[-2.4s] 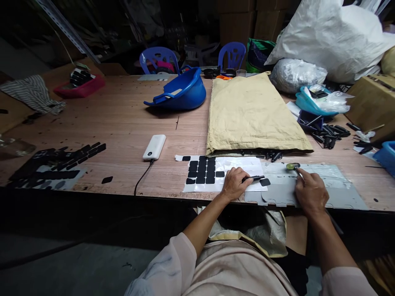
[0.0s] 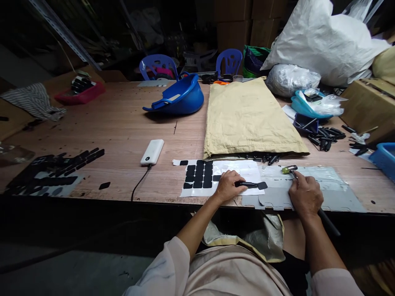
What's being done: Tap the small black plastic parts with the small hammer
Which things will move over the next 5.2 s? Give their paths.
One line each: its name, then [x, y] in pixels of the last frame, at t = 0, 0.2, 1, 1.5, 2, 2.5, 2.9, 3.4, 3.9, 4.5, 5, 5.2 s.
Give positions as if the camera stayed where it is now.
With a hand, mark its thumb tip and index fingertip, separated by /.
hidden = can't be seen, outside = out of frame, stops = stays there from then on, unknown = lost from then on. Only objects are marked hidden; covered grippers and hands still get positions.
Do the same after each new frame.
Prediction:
small hammer with yellow-green head: [293, 173] [296, 173] [257, 186] [278, 177] [290, 175] [290, 174] [290, 175] [290, 175] [291, 175] [260, 186] [263, 185] [260, 188]
small black plastic part: [247, 184] [247, 184] [246, 184] [248, 184] [247, 183] [241, 220] hidden hidden hidden hidden hidden hidden
small black plastic part: hidden hidden hidden hidden hidden hidden hidden [245, 156] [248, 184] [246, 185] [249, 185] [246, 186]
left hand: [245, 187]/[245, 183] [245, 186]/[245, 183] [247, 189]/[245, 185] [246, 188]/[245, 185] [246, 184]/[243, 184] [241, 223]/[238, 225] [256, 201]/[254, 199] [247, 158]/[243, 160] [244, 188]/[243, 185] stops
right hand: [295, 178]/[294, 172] [296, 179]/[295, 170] [261, 193]/[254, 183] [281, 184]/[277, 174] [293, 180]/[292, 173] [293, 180]/[292, 174] [293, 181]/[292, 173] [293, 181]/[292, 174] [293, 181]/[292, 174] [265, 191]/[259, 181] [267, 194]/[259, 181] [266, 194]/[258, 183]

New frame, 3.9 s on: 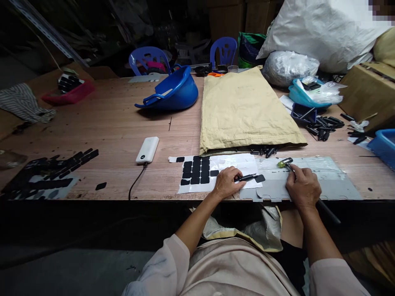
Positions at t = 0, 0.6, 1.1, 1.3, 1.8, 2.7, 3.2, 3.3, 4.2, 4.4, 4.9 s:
small hammer with yellow-green head: [289, 167] [258, 179] [260, 177] [257, 180] [289, 165] [289, 166] [287, 165] [288, 166] [287, 165] [288, 166] [261, 169]
left hand: [242, 182]/[241, 179] [244, 182]/[242, 179] [244, 183]/[243, 179] [243, 183]/[242, 179] [244, 178]/[243, 180] [243, 222]/[246, 218] [240, 149]/[249, 144] [240, 148]/[247, 146] [241, 177]/[242, 173] stops
right hand: [291, 172]/[290, 165] [263, 184]/[256, 174] [264, 187]/[257, 174] [264, 187]/[256, 176] [292, 169]/[290, 163] [291, 171]/[290, 163] [290, 171]/[289, 163] [290, 172]/[289, 163] [289, 173]/[289, 163] [292, 171]/[289, 163] [264, 177]/[258, 167]

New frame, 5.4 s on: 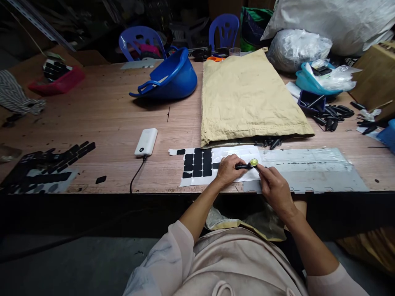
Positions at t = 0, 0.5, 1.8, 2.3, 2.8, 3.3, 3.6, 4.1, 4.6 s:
small hammer with yellow-green head: [256, 168] [258, 167] [258, 170] [287, 158] stops
small black plastic part: [244, 166] [245, 167] [245, 167] [247, 165] [256, 193] hidden hidden hidden hidden
small black plastic part: hidden hidden hidden hidden hidden hidden hidden [240, 142] [246, 171]
left hand: [246, 170]/[246, 166] [246, 170]/[247, 166] [247, 170]/[246, 166] [245, 166]/[246, 168] [254, 196]/[254, 192] [252, 211]/[253, 209] [242, 147]/[239, 142] [241, 145]/[239, 143] [245, 175]/[246, 170]
right hand: [261, 174]/[255, 164] [262, 173]/[255, 164] [263, 175]/[256, 165] [291, 164]/[287, 156] [289, 164]/[287, 156] [290, 163]/[287, 156] [289, 164]/[287, 156] stops

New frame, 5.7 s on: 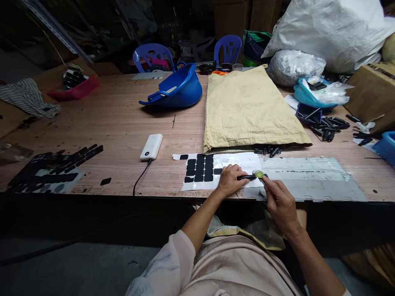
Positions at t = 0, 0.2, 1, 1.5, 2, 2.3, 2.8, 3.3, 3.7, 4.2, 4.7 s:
small hammer with yellow-green head: [262, 179] [265, 178] [291, 169] [291, 168] [289, 168] [290, 168] [291, 168] [289, 168] [259, 176] [262, 178] [283, 169]
left hand: [248, 180]/[249, 175] [248, 180]/[248, 176] [248, 180]/[247, 180] [245, 219]/[247, 213] [253, 145]/[251, 151] [252, 150]/[250, 153] [243, 178]/[244, 175] [246, 178]/[246, 174] [247, 178]/[247, 175] [246, 178]/[246, 175] [246, 173]/[246, 175]
right hand: [267, 187]/[259, 176] [270, 184]/[263, 175] [295, 173]/[293, 167] [295, 172]/[293, 167] [294, 173]/[292, 167] [295, 173]/[292, 167] [294, 173]/[293, 167] [291, 175]/[287, 166] [263, 184]/[256, 172] [267, 187]/[259, 174] [290, 174]/[285, 167]

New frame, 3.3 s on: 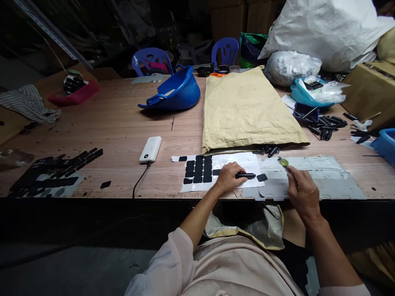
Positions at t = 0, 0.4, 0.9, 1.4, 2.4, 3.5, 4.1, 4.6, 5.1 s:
small hammer with yellow-green head: [286, 168] [257, 176] [260, 178] [281, 169] [284, 168] [283, 168] [283, 169] [280, 169] [254, 175]
left hand: [244, 179]/[245, 175] [245, 179]/[245, 175] [245, 179]/[245, 176] [244, 174]/[245, 176] [240, 219]/[240, 219] [260, 146]/[254, 143] [244, 172]/[246, 168] [244, 177]/[245, 174] [245, 177]/[245, 174]
right hand: [289, 174]/[285, 166] [261, 184]/[254, 172] [265, 187]/[257, 174] [288, 174]/[283, 167] [288, 172]/[286, 167] [287, 172]/[286, 168] [287, 173]/[287, 168] [282, 175]/[280, 170] [260, 184]/[252, 173]

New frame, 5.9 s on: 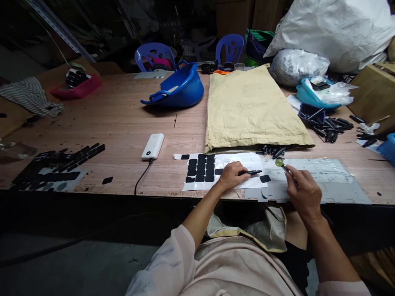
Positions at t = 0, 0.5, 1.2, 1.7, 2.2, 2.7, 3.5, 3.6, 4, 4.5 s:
small hammer with yellow-green head: [283, 167] [290, 169] [289, 169] [288, 169] [288, 170] [290, 170] [261, 175] [262, 176] [283, 167] [288, 167]
small black plastic part: hidden hidden hidden [261, 146] [247, 173] stops
left hand: [248, 175]/[248, 174] [248, 174]/[247, 175] [249, 226]/[251, 219] [267, 148]/[261, 148] [246, 175]/[244, 173] [244, 179]/[244, 175] [246, 178]/[246, 175] [246, 179]/[246, 175] [246, 177]/[245, 175] [244, 172]/[244, 175]
right hand: [288, 174]/[285, 165] [295, 173]/[294, 169] [294, 174]/[293, 169] [293, 174]/[292, 170] [294, 174]/[293, 171] [294, 174]/[292, 171] [265, 184]/[258, 172] [266, 184]/[259, 173] [286, 173]/[283, 165] [292, 172]/[291, 167]

